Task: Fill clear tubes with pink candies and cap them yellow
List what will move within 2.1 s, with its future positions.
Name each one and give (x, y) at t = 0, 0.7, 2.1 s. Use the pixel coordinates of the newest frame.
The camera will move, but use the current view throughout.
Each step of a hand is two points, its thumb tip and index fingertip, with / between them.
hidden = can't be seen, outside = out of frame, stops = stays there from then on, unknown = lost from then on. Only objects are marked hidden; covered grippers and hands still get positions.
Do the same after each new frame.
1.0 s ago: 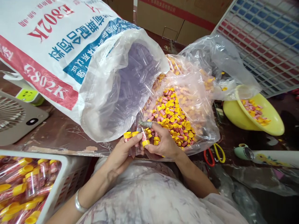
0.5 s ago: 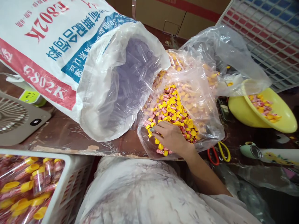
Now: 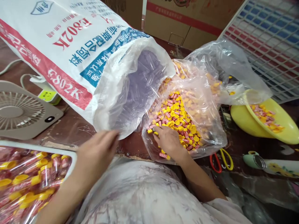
clear plastic tube: hidden (136, 143) (140, 139)
pink candy with yellow cap: hidden (150, 147) (142, 140)
left hand: (125, 134)/(125, 133) (143, 144)/(139, 139) (134, 135)/(140, 132)
right hand: (154, 134)/(155, 133) (154, 144)/(154, 143) (152, 132)/(150, 133)

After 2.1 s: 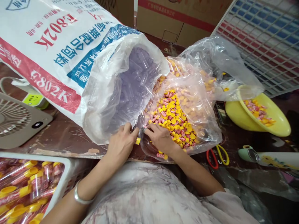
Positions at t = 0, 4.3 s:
left hand: (130, 136)/(136, 133) outside

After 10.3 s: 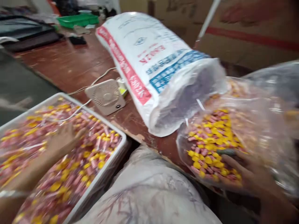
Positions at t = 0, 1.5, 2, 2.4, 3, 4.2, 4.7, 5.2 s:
clear plastic tube: hidden (196, 149) (201, 146) (203, 147) hidden (179, 139) (189, 143) (188, 139)
pink candy with yellow cap: hidden (210, 145) (211, 146) (204, 143) hidden (181, 139) (191, 142) (189, 137)
clear plastic tube: hidden hidden hidden hidden hidden (190, 138) (197, 149) (196, 145)
pink candy with yellow cap: hidden hidden hidden hidden hidden (197, 141) (206, 137) (198, 138)
left hand: (89, 124)/(81, 114) (207, 155)/(203, 151) (209, 153)/(201, 147) (217, 148)/(210, 150) (190, 124)/(191, 126) (192, 144)/(187, 147) (203, 150)/(195, 151) (202, 143)/(195, 146)
right hand: (225, 154)/(222, 156) (214, 145)/(212, 143) (216, 148)/(216, 144) (190, 154)/(203, 141) (213, 153)/(215, 158) (196, 143)/(197, 143) (210, 139)/(208, 136) (185, 154)/(200, 135)

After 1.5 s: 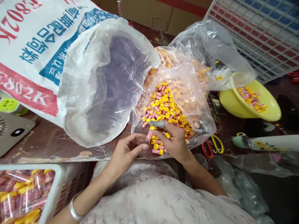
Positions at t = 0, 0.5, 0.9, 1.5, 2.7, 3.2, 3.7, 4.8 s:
clear plastic tube: (141, 142) (143, 139) (144, 139) hidden (123, 141) (132, 140) (131, 136) (128, 118)
pink candy with yellow cap: (150, 133) (152, 133) (144, 134) hidden (125, 139) (134, 138) (131, 134) (128, 117)
clear plastic tube: hidden hidden hidden hidden (134, 133) (142, 142) (140, 138) hidden
pink candy with yellow cap: hidden hidden hidden hidden (146, 128) (146, 126) (140, 130) hidden
left hand: (150, 145)/(148, 140) (149, 143)/(144, 138) (151, 138)/(149, 139) (133, 115)/(138, 115) (136, 140)/(135, 143) (145, 142)/(142, 145) (143, 135)/(141, 138) (129, 120)/(128, 117)
right hand: (153, 130)/(152, 129) (156, 132)/(155, 128) (138, 150)/(144, 131) (160, 134)/(163, 137) (146, 131)/(147, 131) (149, 125)/(148, 122) (135, 151)/(139, 127) (152, 137)/(154, 138)

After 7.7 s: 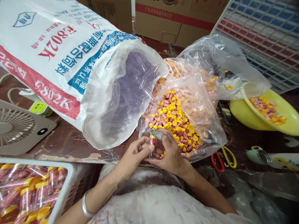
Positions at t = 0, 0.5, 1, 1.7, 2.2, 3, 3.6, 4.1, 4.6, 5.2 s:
clear plastic tube: (152, 144) (143, 143) (135, 142) (147, 141) (144, 141) (139, 142) (135, 144) hidden hidden hidden
pink candy with yellow cap: (153, 139) (144, 140) (137, 141) (147, 138) (144, 139) (139, 140) (135, 141) hidden hidden hidden
yellow-capped candy tube: hidden hidden hidden (154, 141) (151, 141) (147, 141) (143, 143) hidden hidden hidden
yellow-capped candy tube: hidden hidden hidden hidden hidden (156, 145) (150, 149) hidden hidden hidden
left hand: (159, 146)/(156, 147) (137, 127)/(142, 127) (147, 141)/(145, 138) (162, 143)/(158, 141) (138, 106)/(139, 109) (158, 151)/(147, 149) (154, 149)/(147, 150) unknown
right hand: (143, 156)/(152, 136) (167, 133)/(168, 135) (160, 137)/(161, 137) (144, 154)/(154, 134) (175, 128)/(176, 131) (162, 134)/(165, 141) (140, 164)/(148, 146) (172, 140)/(173, 141) (160, 139)/(159, 138) (166, 133)/(166, 140)

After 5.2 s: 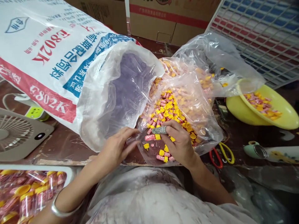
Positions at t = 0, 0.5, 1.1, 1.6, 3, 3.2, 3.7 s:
clear plastic tube: (135, 138) (152, 140) hidden hidden (134, 152) (137, 152) (143, 148)
pink candy with yellow cap: (152, 138) (152, 135) hidden hidden (135, 151) (138, 150) (143, 146)
clear plastic tube: hidden hidden hidden hidden (146, 146) (149, 146) (153, 148)
pink candy with yellow cap: hidden hidden hidden hidden (162, 136) (162, 136) (154, 141)
left hand: (138, 140)/(140, 133) (160, 140)/(155, 139) (141, 109)/(143, 110) (144, 116)/(147, 112) (148, 148)/(147, 145) (150, 148)/(149, 145) (158, 144)/(155, 147)
right hand: (163, 132)/(163, 139) (146, 154)/(152, 136) (169, 120)/(168, 120) (165, 121)/(164, 121) (165, 141)/(167, 136) (162, 139)/(164, 137) (146, 159)/(152, 140)

